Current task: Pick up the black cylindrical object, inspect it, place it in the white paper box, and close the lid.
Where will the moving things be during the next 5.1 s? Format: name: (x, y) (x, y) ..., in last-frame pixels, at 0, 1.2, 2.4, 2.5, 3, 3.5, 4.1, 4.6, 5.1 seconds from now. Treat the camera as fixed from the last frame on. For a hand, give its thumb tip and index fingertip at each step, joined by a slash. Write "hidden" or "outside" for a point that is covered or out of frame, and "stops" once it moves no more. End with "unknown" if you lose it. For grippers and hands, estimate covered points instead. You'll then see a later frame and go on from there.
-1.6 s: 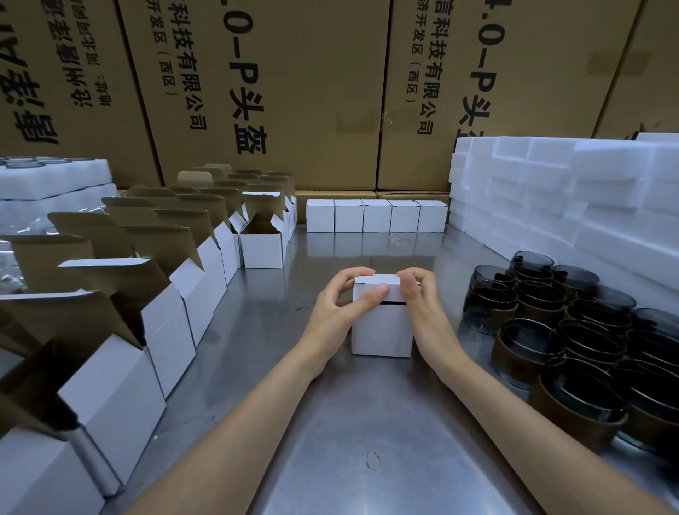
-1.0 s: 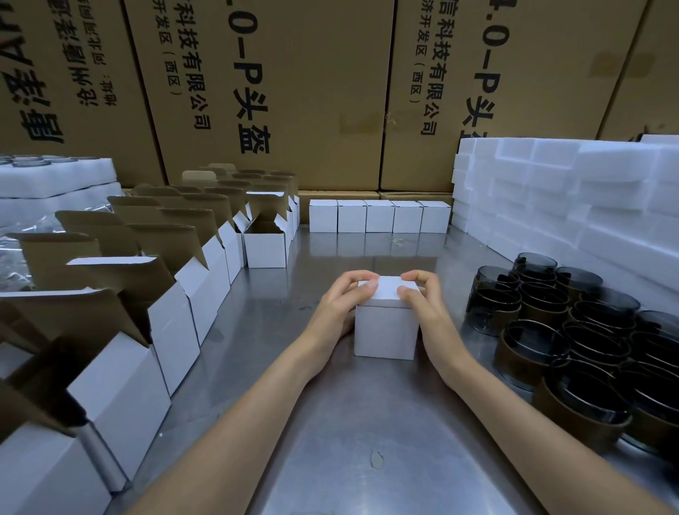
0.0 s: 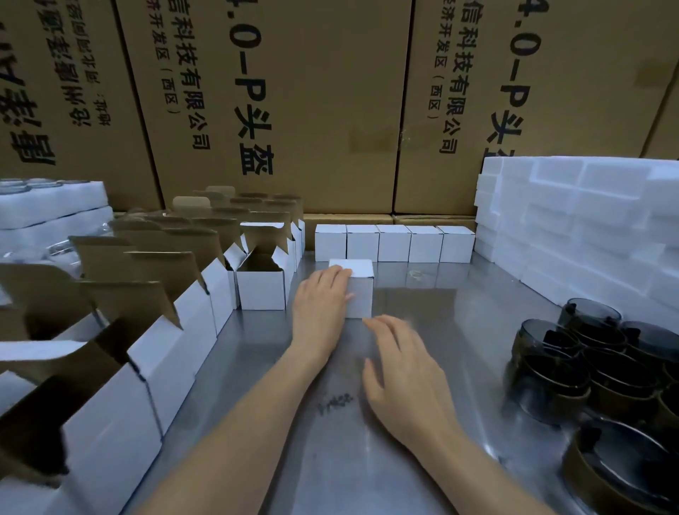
white paper box: (352, 288) (329, 255) stops
dark glass cup with brown sleeve: (590, 320) (590, 320) (433, 316) (401, 311) (392, 356) (401, 348) (406, 365) (384, 357) (398, 357)
left hand: (352, 290)/(347, 264) (417, 269)/(409, 253) (422, 318)/(418, 308) (391, 320)/(383, 311) (383, 375)/(374, 354) (384, 381)/(376, 323) (416, 401)/(398, 330) (400, 370)/(366, 355) (423, 400)/(379, 302)
right hand: (368, 363)/(363, 320) (356, 359)/(362, 348) (371, 357)/(372, 349) (379, 353)/(381, 354) (377, 382)/(397, 331) (397, 375)/(412, 328) (419, 326)/(405, 333) (401, 338)/(382, 363) (400, 342)/(382, 348)

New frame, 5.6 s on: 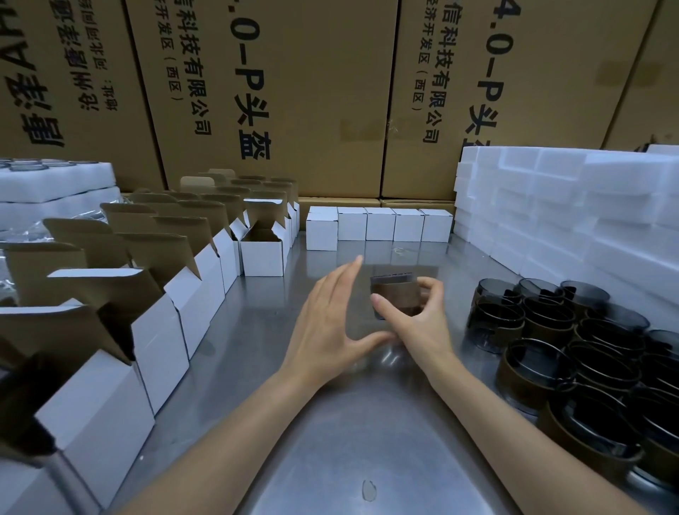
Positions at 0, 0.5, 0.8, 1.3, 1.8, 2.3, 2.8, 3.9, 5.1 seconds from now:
dark glass cup with brown sleeve: (396, 296) (367, 283) (374, 287) (363, 284) (378, 289) (359, 288) (377, 292) (368, 318) (378, 346)
white paper box: (263, 251) (263, 251) (263, 251) (263, 251) (263, 251) (263, 251) (263, 251) (263, 251) (341, 256)
left hand: (394, 332)/(359, 256) (380, 311)/(354, 270) (389, 323)/(353, 258) (373, 311)/(354, 269) (384, 321)/(355, 255) (364, 314)/(345, 272) (380, 321)/(357, 262) (310, 287)/(312, 273) (389, 271)/(383, 271)
right hand: (370, 296)/(407, 281) (380, 280)/(377, 282) (368, 292)/(375, 294) (375, 285)/(385, 282) (362, 312)/(395, 279) (393, 276)/(361, 291) (366, 309)/(393, 276) (362, 299)/(373, 290) (399, 286)/(392, 286)

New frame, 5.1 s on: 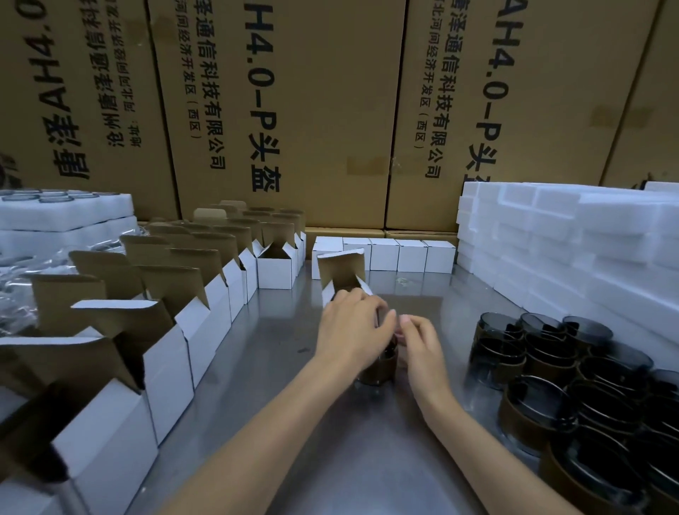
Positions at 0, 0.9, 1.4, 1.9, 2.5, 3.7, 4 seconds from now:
dark glass cup with brown sleeve: (379, 363) (379, 363) (379, 363) (379, 363) (379, 363) (362, 327) (371, 305)
white paper box: (345, 289) (368, 323) (373, 338) (372, 338) (374, 343) (372, 356) (374, 353)
left hand: (391, 304)/(385, 304) (376, 306)/(352, 289) (333, 313)/(341, 286) (345, 314)/(359, 296) (345, 319)/(356, 290) (353, 313)/(358, 290) (352, 312)/(359, 287)
right hand: (401, 319)/(394, 319) (382, 315)/(387, 308) (418, 327)/(400, 336) (419, 325)/(407, 308) (420, 327)/(401, 317) (363, 316)/(378, 332) (378, 298)/(374, 298)

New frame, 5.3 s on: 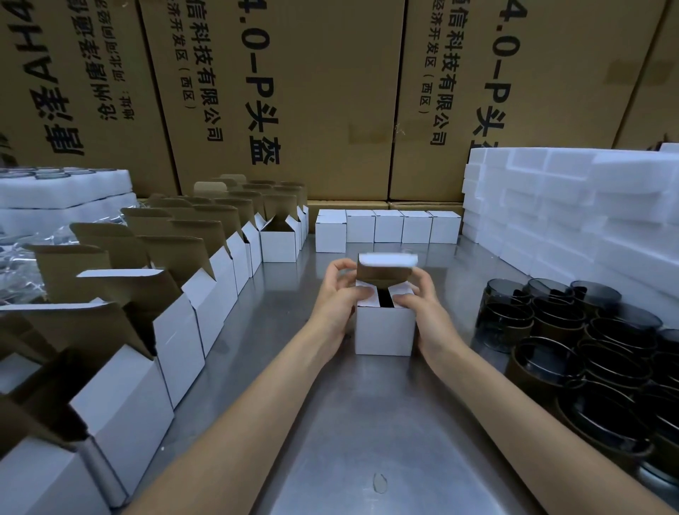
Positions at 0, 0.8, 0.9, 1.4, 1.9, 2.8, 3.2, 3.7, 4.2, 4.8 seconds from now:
white paper box: (384, 321) (388, 323) (389, 324) (388, 326) (387, 321) (376, 236) (363, 231) stops
dark glass cup with brown sleeve: (506, 295) (506, 295) (506, 295) (506, 295) (506, 295) (506, 295) (506, 295) (506, 295) (438, 289) (369, 296)
left hand: (368, 291)/(362, 268) (390, 280)/(388, 285) (397, 287)/(390, 286) (399, 297)/(396, 287) (389, 293)/(394, 290) (387, 247)/(374, 219) (375, 243)/(361, 215) (472, 258)/(479, 250) (447, 300)/(426, 286) (375, 321)/(357, 300)
right hand: (389, 297)/(392, 267) (399, 279)/(398, 287) (400, 277)/(400, 289) (397, 277)/(398, 292) (395, 290)/(393, 276) (374, 332)/(370, 319) (370, 327)/(369, 325) (370, 345)/(376, 337) (374, 321)/(370, 314) (365, 333)/(380, 274)

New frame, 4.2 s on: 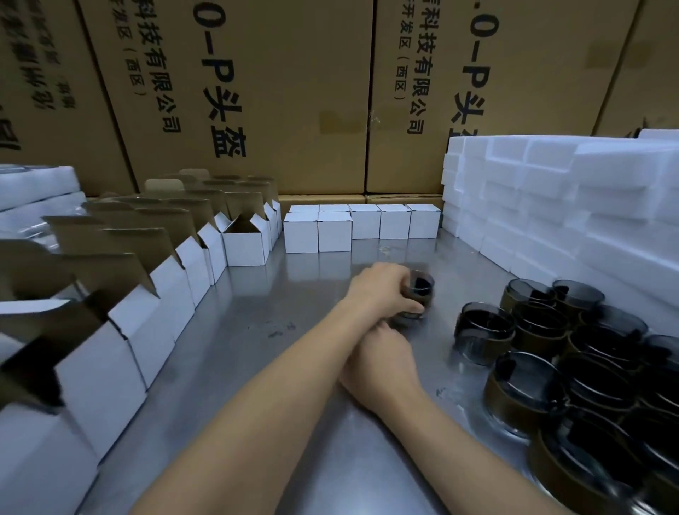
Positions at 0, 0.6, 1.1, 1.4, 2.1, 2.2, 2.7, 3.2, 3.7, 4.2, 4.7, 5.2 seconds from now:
dark glass cup with brown sleeve: (414, 294) (337, 308) (356, 309) (337, 307) (352, 310) (354, 312) (353, 293) (375, 286) (350, 293) (357, 298) (352, 294) (342, 298)
left hand: (423, 306)/(400, 293) (343, 337)/(321, 315) (368, 341)/(345, 280) (337, 296)/(328, 270) (339, 303)/(340, 326) (338, 302)/(340, 327) (350, 321)/(327, 265) (361, 332)/(335, 270) (346, 321)/(329, 268) (365, 334)/(336, 263) (355, 328)/(328, 267) (347, 322)/(325, 277)
right hand: (343, 335)/(340, 326) (333, 350)/(348, 282) (366, 343)/(358, 282) (319, 336)/(349, 277) (325, 320)/(364, 287) (323, 322)/(365, 290) (357, 294)/(358, 305) (361, 298)/(387, 295) (337, 305)/(370, 294) (352, 303)/(365, 289) (369, 287)/(335, 300) (349, 294)/(353, 290)

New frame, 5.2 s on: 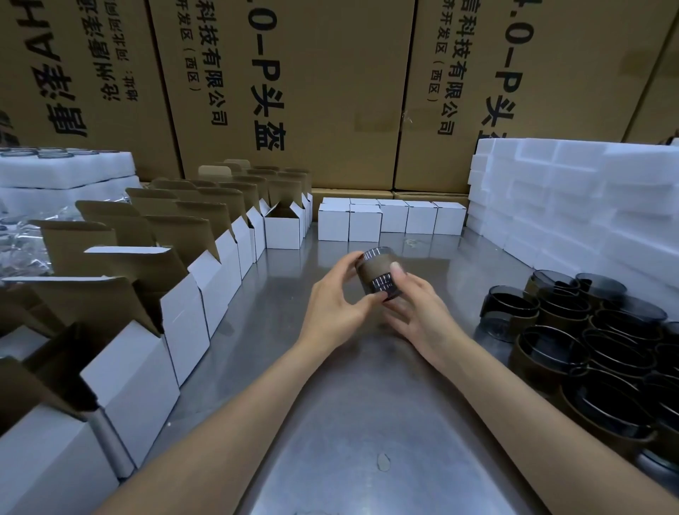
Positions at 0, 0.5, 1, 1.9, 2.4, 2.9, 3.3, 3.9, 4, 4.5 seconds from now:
dark glass cup with brown sleeve: (380, 273) (398, 276) (388, 304) (389, 304) (390, 307) (387, 327) stops
white paper box: (284, 228) (284, 228) (284, 228) (287, 218) (330, 234) (373, 253) (377, 275) (383, 283) stops
left hand: (384, 294)/(365, 253) (393, 304)/(376, 256) (391, 334)/(381, 279) (318, 239)/(307, 220) (367, 245)/(356, 238) (402, 248)/(399, 248) (370, 256)/(346, 246) (334, 264)/(345, 261) (332, 267)/(332, 248) (379, 281)/(344, 249)
right hand: (389, 267)/(388, 268) (386, 284)/(405, 266) (376, 319)/(397, 280) (403, 272)/(394, 274) (400, 271)/(395, 280) (414, 265)/(404, 279) (397, 268)/(397, 267) (430, 278)/(414, 292) (429, 278)/(412, 279) (392, 287)/(399, 305)

